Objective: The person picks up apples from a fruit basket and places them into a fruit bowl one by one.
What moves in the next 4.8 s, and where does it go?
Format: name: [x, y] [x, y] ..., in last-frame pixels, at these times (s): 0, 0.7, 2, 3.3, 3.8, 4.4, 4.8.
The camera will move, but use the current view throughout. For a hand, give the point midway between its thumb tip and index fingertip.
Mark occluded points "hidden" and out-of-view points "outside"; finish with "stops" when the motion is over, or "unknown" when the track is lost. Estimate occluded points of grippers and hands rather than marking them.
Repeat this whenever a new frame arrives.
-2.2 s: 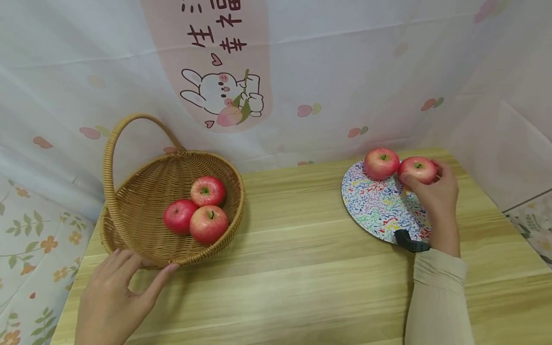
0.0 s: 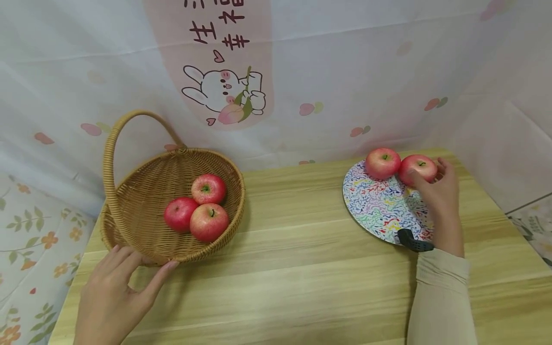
right hand: [431, 163] [445, 149] [386, 143] [334, 152] [316, 155] [268, 162] [244, 158]

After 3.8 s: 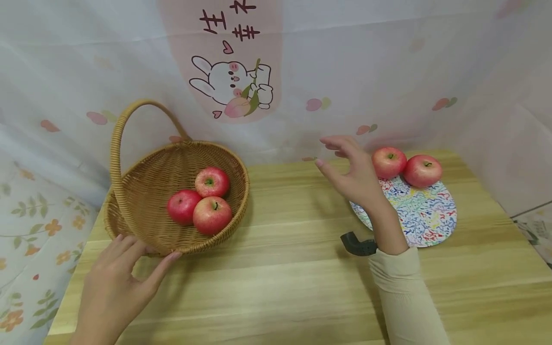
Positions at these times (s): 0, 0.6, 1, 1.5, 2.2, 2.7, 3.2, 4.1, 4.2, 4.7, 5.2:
right hand: [322, 152] [274, 157] [250, 152] [220, 153] [205, 161] [204, 169] [206, 181] [210, 188] [211, 187] [207, 185] [206, 179]

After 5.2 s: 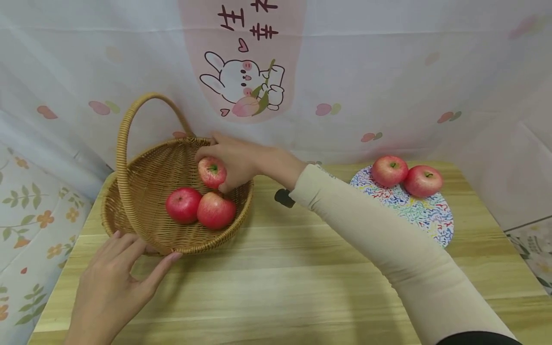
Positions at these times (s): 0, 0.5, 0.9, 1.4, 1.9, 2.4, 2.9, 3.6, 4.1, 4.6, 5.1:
red speckled apple: [213, 172] [218, 177] [236, 172] [262, 170] [298, 180] [317, 181] [331, 180] [359, 180] [377, 186] [391, 189] [396, 191]
right hand: [210, 178] [213, 180] [229, 173] [256, 170] [296, 177] [316, 179] [329, 177] [360, 176] [378, 181] [394, 182] [400, 185]

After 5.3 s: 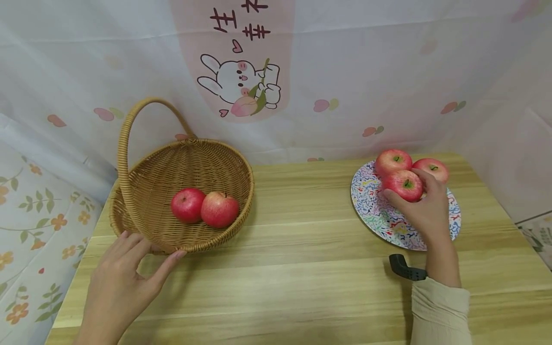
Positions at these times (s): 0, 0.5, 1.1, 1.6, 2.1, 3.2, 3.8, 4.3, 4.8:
right hand: [406, 180] [413, 183] [415, 183] [416, 183] [425, 178] [349, 170] [300, 168] [257, 154] [217, 153]

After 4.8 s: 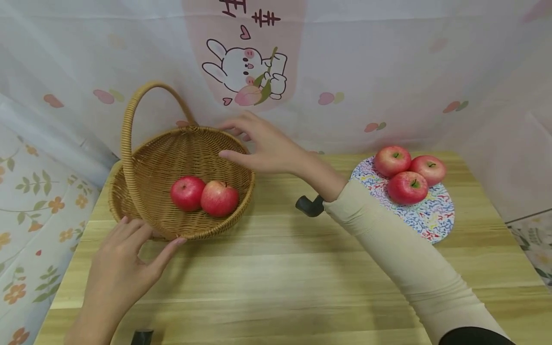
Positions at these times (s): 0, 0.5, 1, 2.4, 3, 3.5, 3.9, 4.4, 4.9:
deep red apple: [187, 193] [187, 193] [187, 193] [184, 193] [176, 182] [172, 169] [185, 168] [208, 157] [242, 152]
right hand: [220, 143] [196, 157] [185, 169] [186, 197] [176, 186] [169, 172] [181, 172] [202, 160] [237, 154]

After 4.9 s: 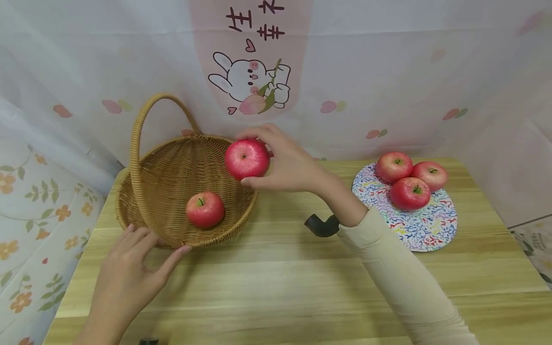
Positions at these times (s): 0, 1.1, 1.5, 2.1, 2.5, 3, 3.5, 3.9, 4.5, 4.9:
deep red apple: [248, 160] [315, 173] [332, 176] [359, 178] [384, 178] [413, 179] [448, 186] [459, 196] [451, 203] [449, 204]
right hand: [242, 161] [313, 172] [332, 174] [361, 174] [387, 173] [419, 173] [458, 181] [469, 192] [457, 197] [457, 198]

